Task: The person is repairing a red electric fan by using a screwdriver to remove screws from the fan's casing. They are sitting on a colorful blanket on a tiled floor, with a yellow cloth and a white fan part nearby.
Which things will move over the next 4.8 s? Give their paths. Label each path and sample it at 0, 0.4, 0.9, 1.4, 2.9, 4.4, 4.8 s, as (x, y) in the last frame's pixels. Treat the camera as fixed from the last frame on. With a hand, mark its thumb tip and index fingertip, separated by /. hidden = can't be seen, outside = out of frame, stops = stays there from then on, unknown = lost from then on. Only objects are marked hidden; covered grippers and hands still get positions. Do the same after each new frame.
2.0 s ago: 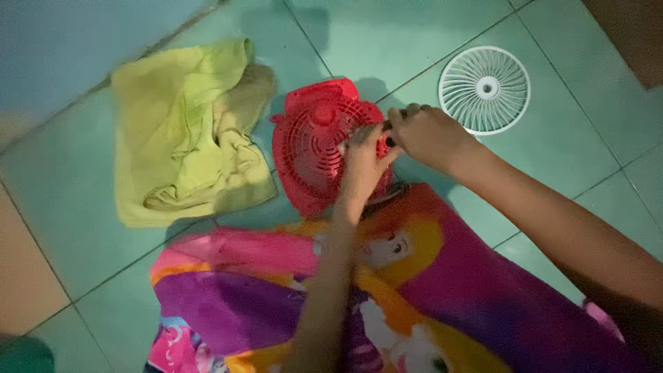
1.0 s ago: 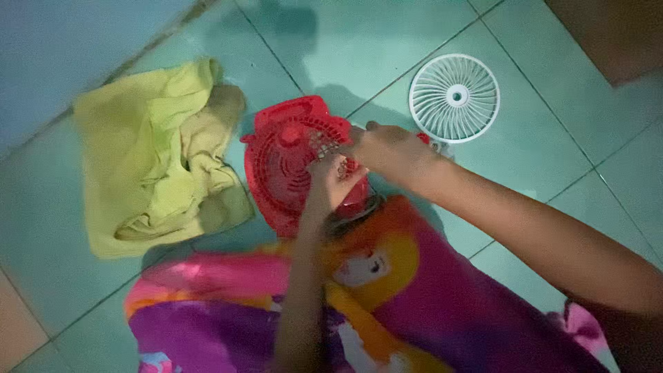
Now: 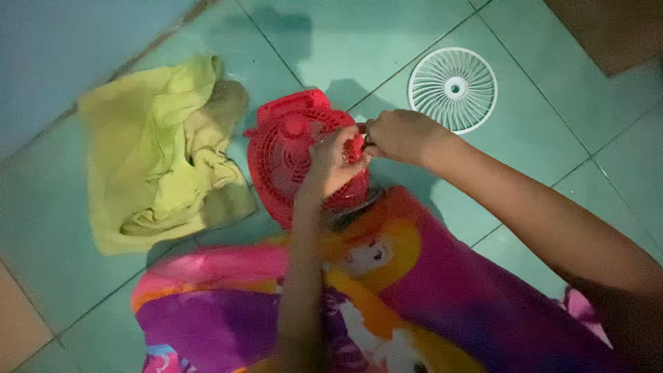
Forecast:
left hand: (368, 158)/(357, 132) (368, 160)/(362, 131) (365, 161)/(357, 139) (379, 148)/(357, 148) (372, 157)/(363, 144) (376, 166)/(366, 139) (366, 168)/(358, 142)
right hand: (369, 156)/(379, 141) (378, 148)/(371, 139) (360, 161)/(355, 133) (359, 144)/(374, 146) (359, 146)/(394, 138) (368, 162)/(356, 139) (370, 161)/(347, 137)

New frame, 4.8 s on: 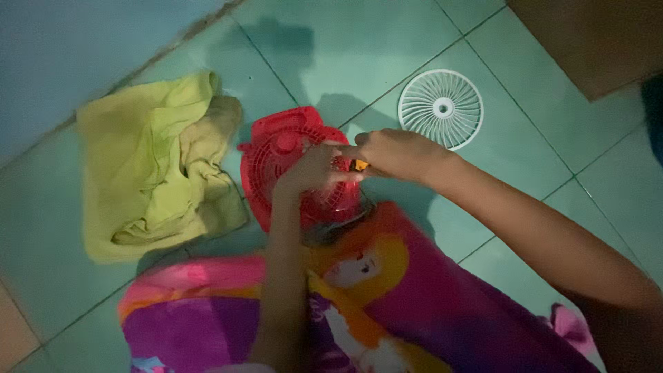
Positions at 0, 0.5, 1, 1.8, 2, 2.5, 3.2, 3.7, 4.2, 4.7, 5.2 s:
left hand: (361, 182)/(354, 157) (376, 168)/(357, 148) (376, 180)/(363, 152) (365, 179)/(345, 164) (373, 177)/(357, 156) (368, 172)/(362, 144) (382, 158)/(357, 150) (373, 160)/(350, 150) (365, 173)/(357, 165) (376, 168)/(356, 152) (372, 165)/(346, 154)
right hand: (365, 177)/(342, 152) (352, 157)/(381, 147) (373, 171)/(378, 160) (365, 177)/(344, 156) (361, 163)/(389, 156) (363, 165)/(376, 164) (366, 169)/(360, 140) (356, 165)/(380, 161) (373, 158)/(361, 145) (358, 157)/(387, 153) (368, 158)/(373, 156)

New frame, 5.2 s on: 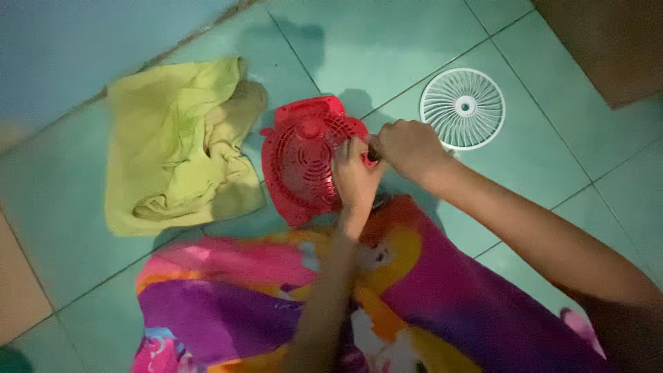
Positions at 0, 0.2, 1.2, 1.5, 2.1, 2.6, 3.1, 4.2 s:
black and yellow screwdriver: (374, 153) (374, 158) (375, 152) (371, 149) (366, 146) (383, 152) (379, 148) (372, 138)
left hand: (388, 159)/(363, 146) (388, 162)/(366, 141) (382, 166)/(366, 144) (387, 157)/(370, 149) (384, 164)/(374, 138) (400, 153)/(375, 144) (391, 165)/(385, 146) (356, 158)/(344, 128)
right hand: (386, 150)/(391, 148) (386, 157)/(388, 155) (375, 157)/(392, 136) (372, 157)/(395, 153) (389, 149)/(374, 145) (395, 152)/(395, 148) (394, 144)/(367, 139) (390, 161)/(371, 146)

